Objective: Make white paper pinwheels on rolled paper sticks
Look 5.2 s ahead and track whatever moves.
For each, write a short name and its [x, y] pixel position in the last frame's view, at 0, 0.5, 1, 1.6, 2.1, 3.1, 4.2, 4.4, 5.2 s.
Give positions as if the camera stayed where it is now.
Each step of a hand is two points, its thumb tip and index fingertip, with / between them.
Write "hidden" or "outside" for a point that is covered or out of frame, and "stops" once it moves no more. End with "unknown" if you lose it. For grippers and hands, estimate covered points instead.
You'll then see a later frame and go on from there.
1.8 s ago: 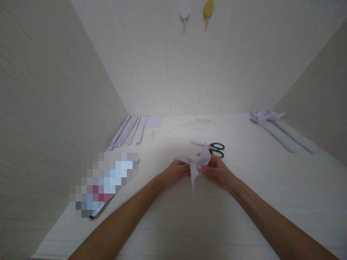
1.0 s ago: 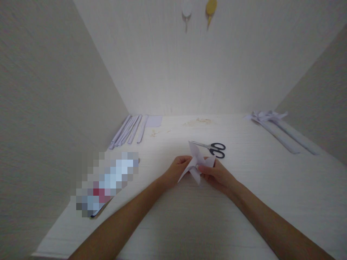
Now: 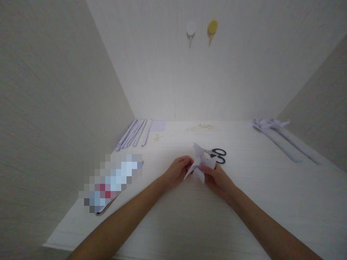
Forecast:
white paper pinwheel head: [199, 163] [198, 166] [199, 164] [216, 155] [211, 157] [206, 159] [203, 158] stops
rolled white paper stick: [147, 134] [149, 129] [157, 146] [181, 192] [188, 202] [171, 195] stops
left hand: [195, 159]/[195, 164] [151, 125]/[150, 123] unknown
right hand: [199, 167]/[198, 159] [198, 168]/[196, 164] [199, 166]/[197, 161] [214, 157]/[213, 156] [210, 159]/[209, 159] [206, 160]/[205, 159] [203, 160]/[203, 157] stops

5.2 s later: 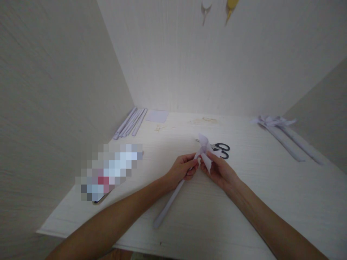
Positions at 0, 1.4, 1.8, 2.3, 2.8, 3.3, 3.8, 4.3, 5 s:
white paper pinwheel head: [205, 152] [204, 152] [203, 153] [203, 153] [200, 153] [203, 155] [203, 155] [208, 152] [197, 140]
rolled white paper stick: [176, 191] [175, 193] [175, 192] [173, 193] [170, 189] [172, 190] [173, 190] [184, 191] [195, 184]
left hand: [201, 160]/[200, 164] [200, 161]/[197, 165] [201, 161]/[197, 162] [200, 160]/[198, 164] [197, 160]/[197, 167] [199, 164]/[198, 167] [200, 164]/[198, 167] [204, 165]/[204, 173] [200, 161]/[200, 166]
right hand: [206, 153]/[206, 150] [203, 155]/[205, 154] [203, 156]/[202, 154] [204, 155]/[202, 154] [203, 157]/[202, 156] [204, 157]/[202, 156] [204, 158]/[203, 157] [209, 151]/[206, 153] [224, 144]/[212, 148]

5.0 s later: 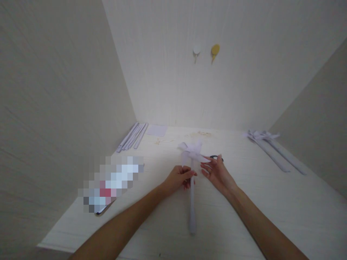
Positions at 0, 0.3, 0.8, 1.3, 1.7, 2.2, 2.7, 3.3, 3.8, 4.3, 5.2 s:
white paper pinwheel head: [193, 152] [181, 146] [179, 145] [179, 144] [170, 141] [169, 140] [168, 139] [171, 142] [166, 141] [165, 142] [239, 133]
rolled white paper stick: [192, 194] [189, 182] [189, 179] [189, 180] [184, 172] [185, 172] [183, 170] [185, 173] [183, 164] [184, 164] [253, 151]
left hand: [196, 171]/[196, 176] [189, 162]/[190, 166] [188, 161]/[188, 165] [187, 160]/[188, 163] [181, 155]/[182, 158] [181, 154]/[182, 157] [179, 154]/[180, 157] [181, 155]/[181, 158] [180, 154]/[180, 158] [182, 157]/[183, 159] [186, 163]/[185, 161]
right hand: [216, 155]/[206, 159] [189, 179]/[191, 185] [188, 187]/[191, 194] [186, 187]/[191, 192] [185, 182]/[185, 191] [187, 184]/[188, 190] [186, 184]/[185, 189] [188, 186]/[189, 191] [189, 179]/[186, 176] [196, 176]/[195, 178] [261, 159]/[260, 160]

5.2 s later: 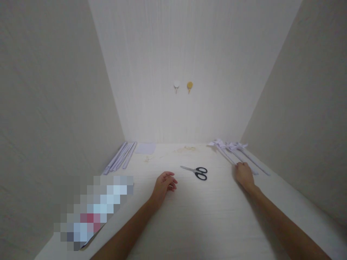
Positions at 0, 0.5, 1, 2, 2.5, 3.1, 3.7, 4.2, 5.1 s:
square white paper sheet: [145, 148] [145, 148] [145, 148] [145, 148] [145, 148] [145, 148] [150, 147] [155, 143] [179, 177]
left hand: [175, 177]/[174, 175] [175, 177]/[174, 175] [175, 177]/[174, 176] [176, 179]/[175, 178] [172, 169]/[173, 169] [154, 152]/[149, 153] [151, 150]/[150, 152] [154, 137]/[152, 140] [167, 174]/[170, 179]
right hand: [237, 166]/[237, 167] [236, 165]/[238, 165] [235, 165]/[237, 165] [184, 185]/[185, 191] [184, 186]/[183, 191] [185, 187]/[183, 190] [184, 188]/[183, 191] [185, 187]/[183, 191] [190, 183]/[189, 180]

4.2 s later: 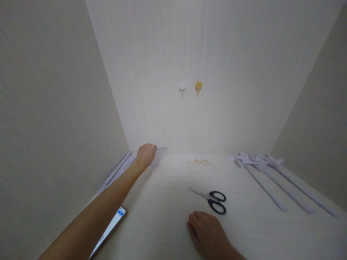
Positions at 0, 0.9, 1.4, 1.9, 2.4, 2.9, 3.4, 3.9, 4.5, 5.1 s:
square white paper sheet: [158, 155] [187, 206] [187, 217] [176, 249] outside [190, 258] [191, 255] [192, 259] outside outside
left hand: [157, 149]/[154, 152] [167, 204]/[173, 211] [166, 209]/[170, 207] [176, 224]/[175, 233] [184, 246]/[187, 251] [186, 248]/[184, 244] [185, 244]/[180, 252] [185, 245]/[178, 254] [185, 250]/outside [185, 250]/outside
right hand: [193, 222]/[191, 228] [201, 220]/[199, 215] [189, 249]/[190, 251] outside [184, 253]/outside [186, 241]/[191, 247] [187, 238]/[191, 244] [188, 243]/[185, 232] [189, 248]/[184, 240] [189, 253]/[186, 243]

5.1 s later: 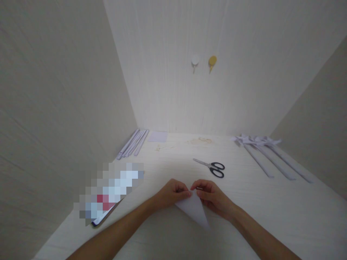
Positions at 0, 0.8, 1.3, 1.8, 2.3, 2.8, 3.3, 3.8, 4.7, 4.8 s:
right hand: [197, 193]/[193, 190] [193, 195]/[193, 192] [193, 194]/[193, 193] [197, 194]/[194, 190] [197, 196]/[193, 189] [197, 197]/[193, 190] [198, 198]/[193, 190] [198, 198]/[194, 190] [195, 196]/[194, 194] [193, 196]/[195, 198]

